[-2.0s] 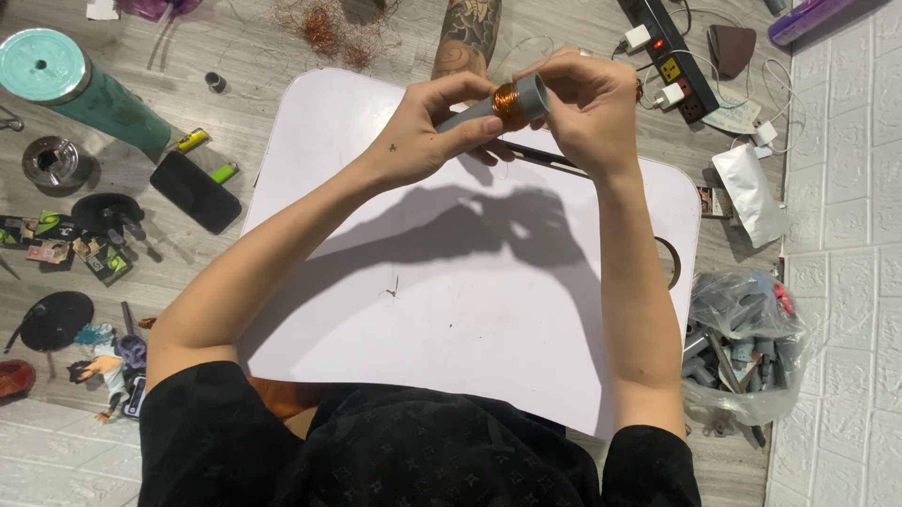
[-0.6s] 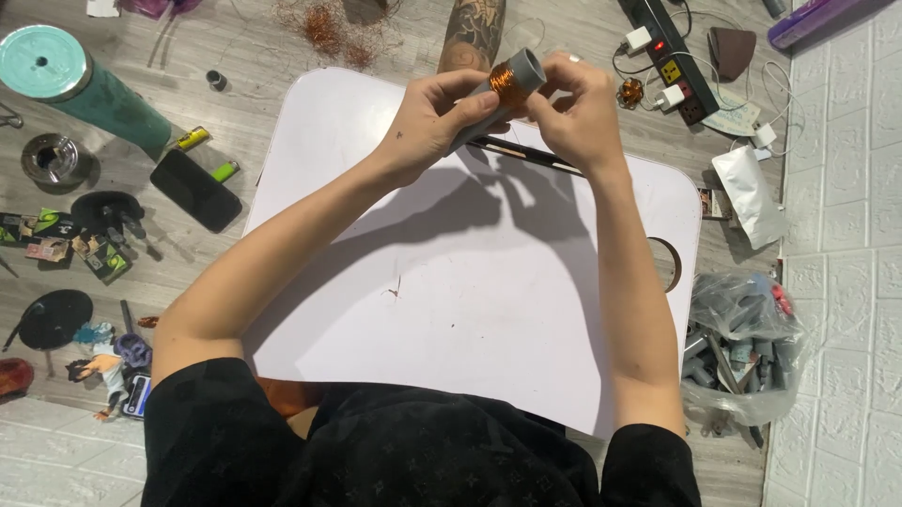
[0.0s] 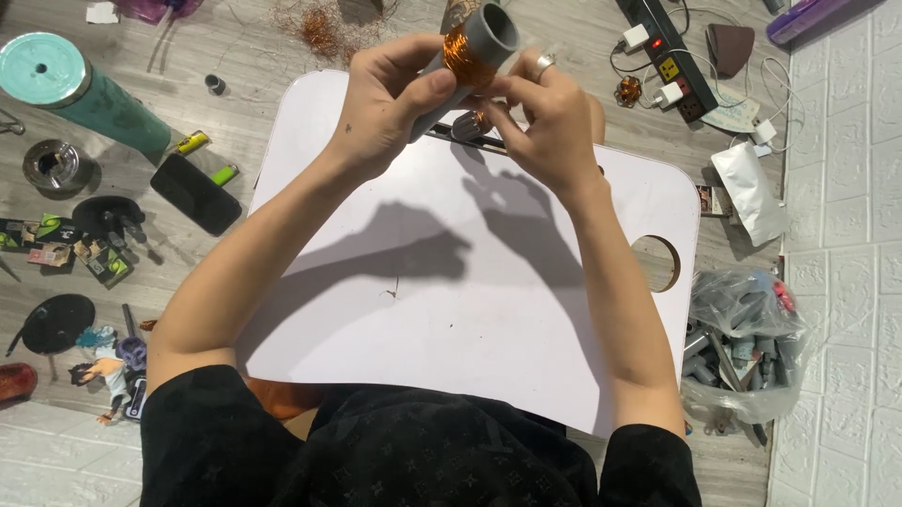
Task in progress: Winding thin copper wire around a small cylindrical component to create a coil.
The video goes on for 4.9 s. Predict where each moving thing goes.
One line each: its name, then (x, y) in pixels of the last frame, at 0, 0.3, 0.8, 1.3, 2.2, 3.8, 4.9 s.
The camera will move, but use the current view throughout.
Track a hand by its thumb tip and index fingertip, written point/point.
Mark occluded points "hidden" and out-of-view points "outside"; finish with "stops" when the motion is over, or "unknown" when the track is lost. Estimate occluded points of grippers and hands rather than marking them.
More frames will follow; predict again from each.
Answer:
gray plastic tube with copper wire coil: (461, 68) (474, 78) (477, 89) (480, 93) (452, 74) (482, 222) (469, 248)
left hand: (453, 86)/(474, 58) (472, 99)/(491, 73) (477, 105)/(490, 83) (474, 109)/(490, 91) (444, 73)/(478, 61) (488, 232)/(489, 219) (475, 262)/(483, 234)
right hand: (484, 104)/(480, 96) (527, 90)/(528, 93) (511, 104)/(508, 101) (534, 89)/(511, 73) (504, 125)/(491, 114) (884, 505)/outside (489, 254)/(490, 263)

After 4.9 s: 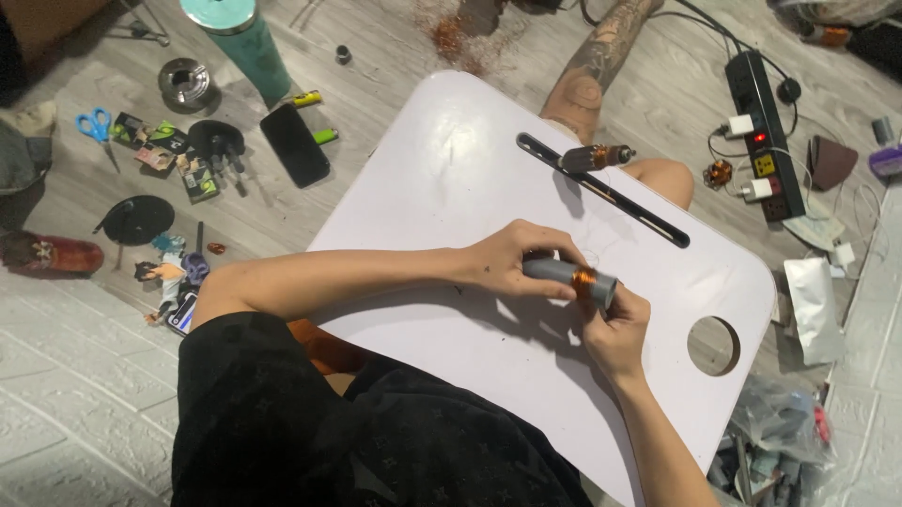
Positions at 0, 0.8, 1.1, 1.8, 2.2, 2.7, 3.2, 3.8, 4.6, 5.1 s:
gray plastic tube with copper wire coil: (569, 277) (564, 277) (568, 259) (560, 262) (563, 253) (559, 318) (561, 254) (579, 325) (572, 311) (570, 307)
left hand: (573, 292)/(587, 269) (559, 288)/(578, 256) (564, 275)/(581, 240) (566, 288)/(577, 251) (573, 274)/(574, 238) (559, 335)/(578, 300) (562, 273)/(572, 238) (569, 342)/(607, 308) (568, 321)/(585, 290) (569, 323)/(591, 287)
right hand: (576, 289)/(574, 298) (580, 296)/(577, 304) (581, 299)/(571, 294) (579, 291)/(578, 290) (579, 288)/(577, 285) (589, 287)/(585, 293) (578, 301)/(571, 305) (588, 307)/(586, 277) (595, 326)/(573, 292) (597, 333)/(602, 292)

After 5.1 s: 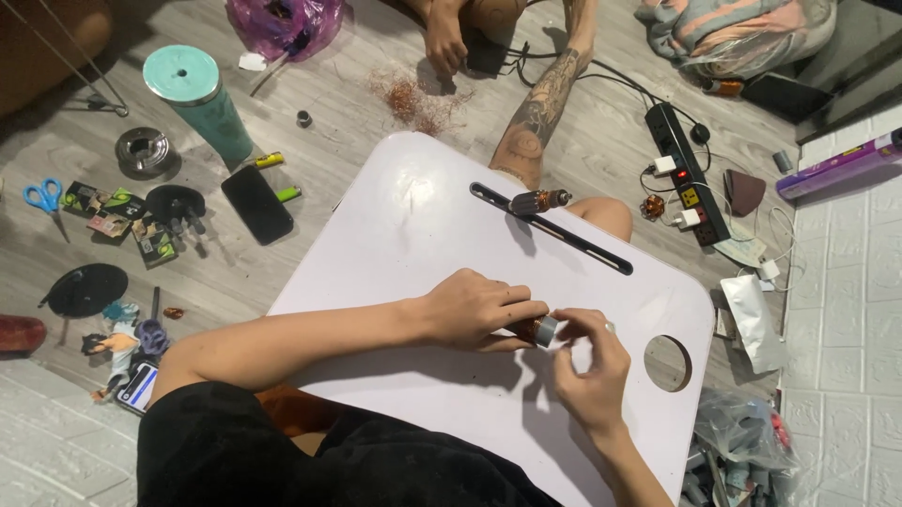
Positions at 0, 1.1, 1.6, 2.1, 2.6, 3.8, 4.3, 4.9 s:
gray plastic tube with copper wire coil: (528, 328) (526, 311) (530, 306) (525, 344) (528, 337) (528, 337) (523, 340) (546, 309)
left hand: (529, 343)/(545, 308) (523, 320)/(528, 300) (544, 329)/(537, 289) (528, 362)/(535, 327) (521, 345)/(534, 324) (534, 357)/(541, 328) (508, 344)/(539, 320) (546, 319)/(570, 291)
right hand: (555, 352)/(556, 312) (547, 343)/(541, 341) (550, 340)/(541, 338) (549, 329)/(547, 331) (559, 332)/(558, 338) (553, 324)/(544, 322) (557, 328)/(550, 298) (530, 339)/(551, 309)

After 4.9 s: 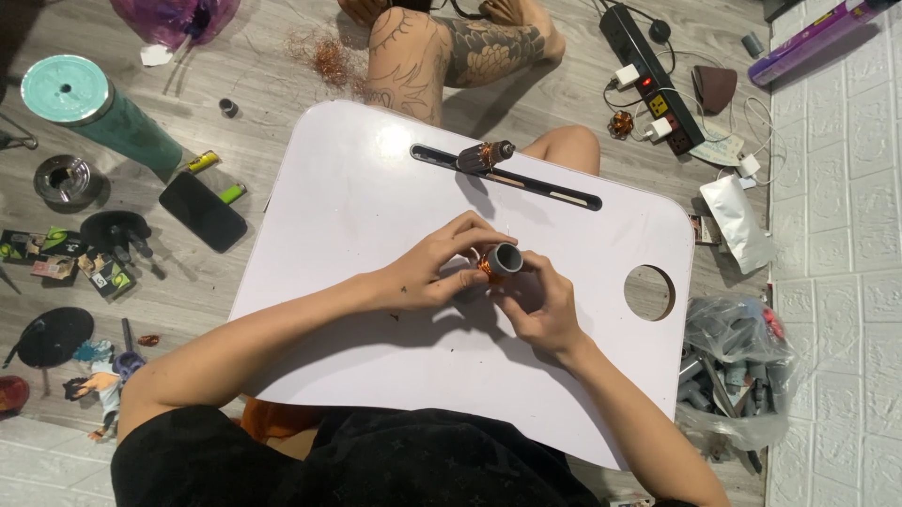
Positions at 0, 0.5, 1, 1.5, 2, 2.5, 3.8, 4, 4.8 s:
gray plastic tube with copper wire coil: (489, 263) (483, 277) (461, 241) (428, 209) (425, 187) (429, 190) (430, 198) (432, 192) (413, 195)
left hand: (490, 275)/(512, 239) (494, 296)/(508, 254) (484, 256)/(490, 210) (452, 216)/(446, 184) (448, 190)/(440, 163) (449, 189)/(443, 165) (453, 201)/(444, 172) (453, 198)/(444, 168) (437, 202)/(427, 172)
right hand: (486, 295)/(501, 260) (483, 291)/(495, 267) (509, 239)/(524, 205) (488, 129)/(489, 135) (507, 124)/(503, 110) (518, 135)/(512, 127) (611, 494)/(605, 485) unknown

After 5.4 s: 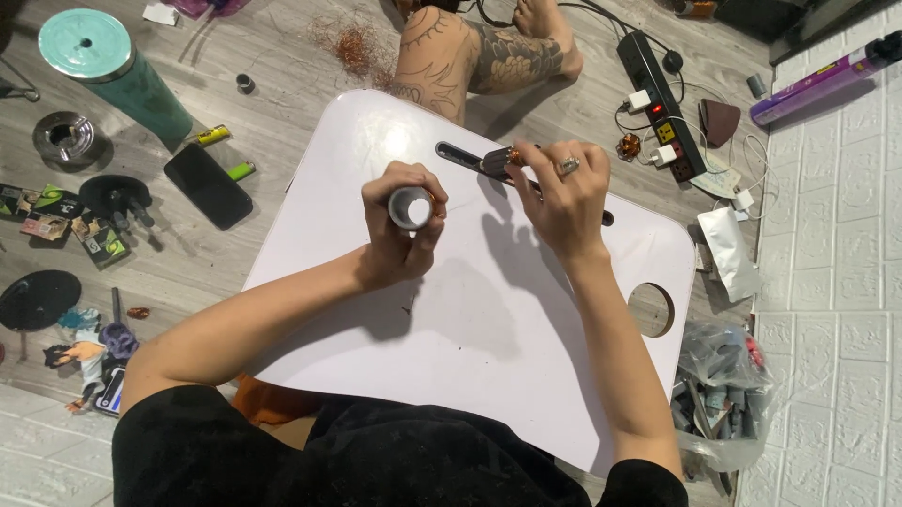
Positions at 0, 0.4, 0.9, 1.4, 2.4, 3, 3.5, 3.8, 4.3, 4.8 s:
gray plastic tube with copper wire coil: (411, 210) (447, 242) (374, 222) (374, 235) (231, 179) (287, 179) (334, 165) (166, 240) (311, 175) (477, 223)
left hand: (442, 219)/(423, 180) (473, 250)/(463, 218) (414, 238)/(388, 198) (409, 249)/(375, 208) (194, 197)/(163, 130) (294, 193)/(261, 137) (316, 178)/(319, 111) (47, 259)/(109, 176) (302, 181)/(291, 124) (499, 237)/(500, 205)
right hand: (507, 159)/(517, 146) (535, 130)/(532, 130) (521, 175)/(525, 183) (525, 133)/(523, 137) (515, 146)/(517, 153) (531, 128)/(527, 124) (547, 186)/(548, 186) (509, 162)/(508, 173) (560, 133)/(557, 135) (552, 307)/(556, 303)

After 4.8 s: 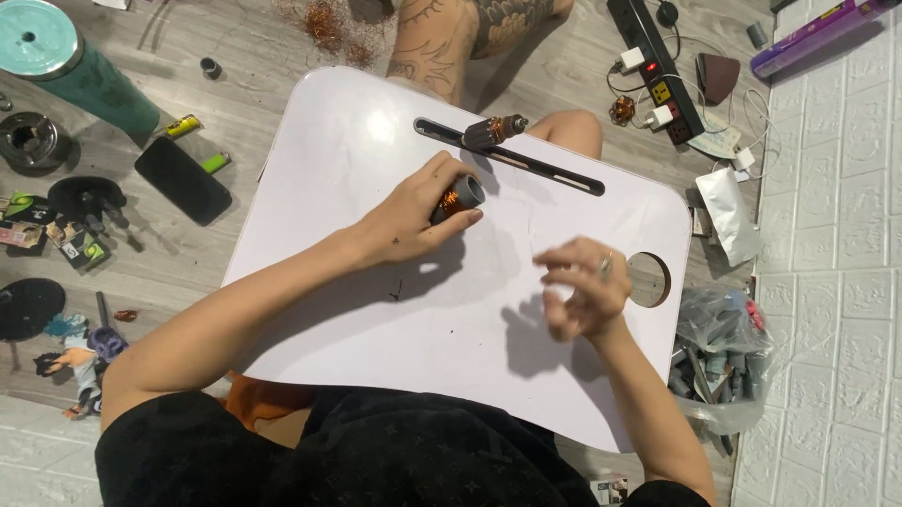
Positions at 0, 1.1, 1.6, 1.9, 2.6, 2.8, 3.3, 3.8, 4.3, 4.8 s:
gray plastic tube with copper wire coil: (454, 203) (457, 211) (485, 267) (480, 255) (487, 283) (492, 272) (484, 248) (486, 232) (484, 264) (487, 248)
left hand: (477, 215)/(477, 181) (484, 225)/(482, 188) (498, 281)/(507, 255) (498, 276)/(499, 236) (491, 286)/(494, 271) (490, 282)/(490, 270) (487, 260)/(485, 234) (492, 247)/(489, 217) (482, 273)/(497, 245) (480, 242)/(488, 230)
right hand: (538, 284)/(542, 280) (528, 252)/(555, 217) (478, 290)/(493, 259) (499, 278)/(492, 284) (513, 240)/(513, 244) (514, 246)/(515, 248) (508, 249)/(510, 251) (511, 248)/(512, 259) (506, 240)/(508, 245) (505, 243)/(506, 245)

